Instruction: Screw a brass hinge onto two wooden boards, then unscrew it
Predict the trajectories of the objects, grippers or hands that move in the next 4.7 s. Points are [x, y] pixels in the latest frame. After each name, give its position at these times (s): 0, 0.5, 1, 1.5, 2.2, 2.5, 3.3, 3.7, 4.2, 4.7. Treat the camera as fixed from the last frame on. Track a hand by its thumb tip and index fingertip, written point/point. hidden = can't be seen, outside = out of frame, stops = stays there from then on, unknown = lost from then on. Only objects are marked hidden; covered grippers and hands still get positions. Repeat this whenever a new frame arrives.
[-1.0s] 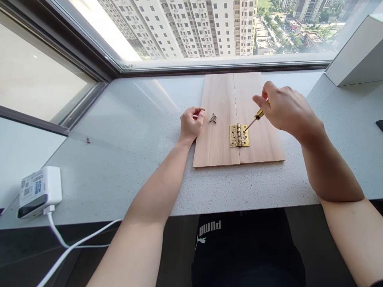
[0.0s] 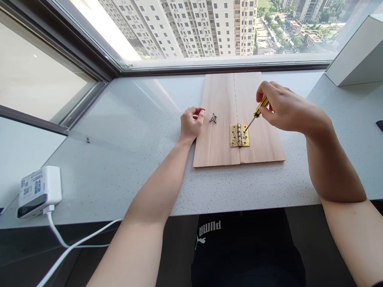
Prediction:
right hand: [255, 109]/[254, 104] [256, 98]/[257, 99] [252, 101]/[256, 103] [252, 99]/[260, 104] [256, 106]/[261, 105] [248, 111]/[254, 103] [257, 100]/[260, 102] [249, 115]/[252, 102] [247, 119]/[250, 101] [254, 116]/[255, 106]

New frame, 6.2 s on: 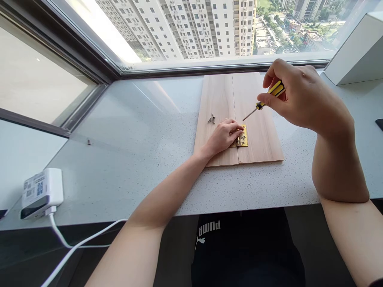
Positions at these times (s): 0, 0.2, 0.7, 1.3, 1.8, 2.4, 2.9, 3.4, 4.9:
yellow and black screwdriver: [265, 100] [263, 99] [267, 92] [264, 103] [257, 115] [257, 115] [254, 118] [247, 118] [247, 119]
small metal screw: [243, 130] [242, 130] [246, 123] [208, 115] hidden hidden hidden hidden hidden
left hand: [242, 131]/[244, 132] [241, 130]/[244, 131] [245, 124]/[245, 125] [207, 113]/[208, 115] [209, 114]/[211, 115] stops
right hand: [258, 98]/[264, 94] [254, 97]/[258, 92] [262, 89]/[275, 81] [258, 100]/[263, 97] [249, 114]/[253, 109] [253, 114]/[252, 110] [251, 115]/[249, 111] [238, 113]/[242, 116] [244, 113]/[240, 112]

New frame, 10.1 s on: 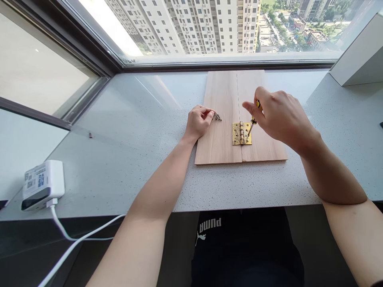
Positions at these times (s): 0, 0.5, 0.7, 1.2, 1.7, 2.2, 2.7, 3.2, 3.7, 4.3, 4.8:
yellow and black screwdriver: [254, 119] [255, 117] [256, 119] [257, 119] [258, 118] [261, 120] [259, 119] [255, 120] [256, 121] [265, 103] [273, 87]
small metal screw: [247, 136] [247, 136] [247, 137] [248, 136] [247, 137] [248, 136] [248, 137] [246, 136] [247, 136] [246, 136] [238, 126]
left hand: [212, 112]/[214, 114] [212, 112]/[215, 114] [212, 112]/[214, 114] [212, 112]/[214, 114] [212, 112]/[214, 114] [212, 112]/[214, 114] [225, 117]/[228, 112] [245, 137]/[247, 136] [245, 134]/[244, 139] [246, 134]/[244, 137] [250, 132]/[242, 139]
right hand: [245, 107]/[252, 110] [243, 111]/[250, 109] [248, 107]/[250, 108] [251, 108]/[253, 108] [253, 109]/[256, 110] [255, 115]/[255, 110] [255, 115]/[256, 113] [253, 118]/[252, 117] [252, 120]/[253, 121] [259, 99]/[261, 98] [266, 81]/[280, 80]

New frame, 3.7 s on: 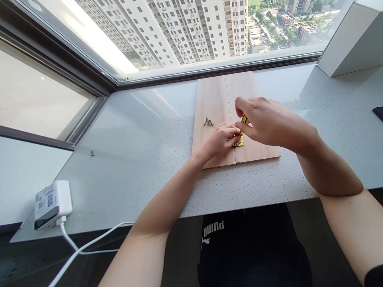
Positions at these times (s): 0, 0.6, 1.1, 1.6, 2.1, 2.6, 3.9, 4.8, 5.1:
yellow and black screwdriver: [244, 123] [248, 105] [248, 90] [250, 93] [248, 120] [246, 122] hidden [241, 124] [240, 127]
small metal screw: [239, 137] [240, 137] [231, 128] [221, 119] [206, 118] hidden hidden hidden hidden
left hand: [239, 136]/[238, 141] [240, 136]/[239, 138] [244, 133]/[237, 141] [220, 117]/[216, 125] [205, 116]/[206, 118] [208, 117]/[210, 119] stops
right hand: [240, 122]/[241, 123] [241, 101]/[243, 101] [242, 85]/[252, 82] [245, 90]/[257, 86] [244, 118]/[248, 119] [244, 121]/[247, 119] [198, 130]/[232, 136] [234, 124]/[235, 124] [226, 116]/[240, 126]

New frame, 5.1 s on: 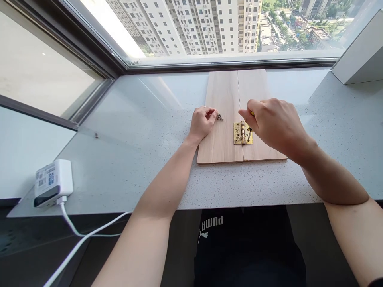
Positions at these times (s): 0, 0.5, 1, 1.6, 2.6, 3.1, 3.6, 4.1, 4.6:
right hand: [240, 112]/[251, 124] [241, 116]/[251, 118] [248, 125]/[248, 122] [249, 124]/[249, 122] [251, 126]/[248, 126] [248, 125]/[249, 127] [250, 122]/[252, 128] [245, 119]/[252, 120] [248, 117]/[254, 118]

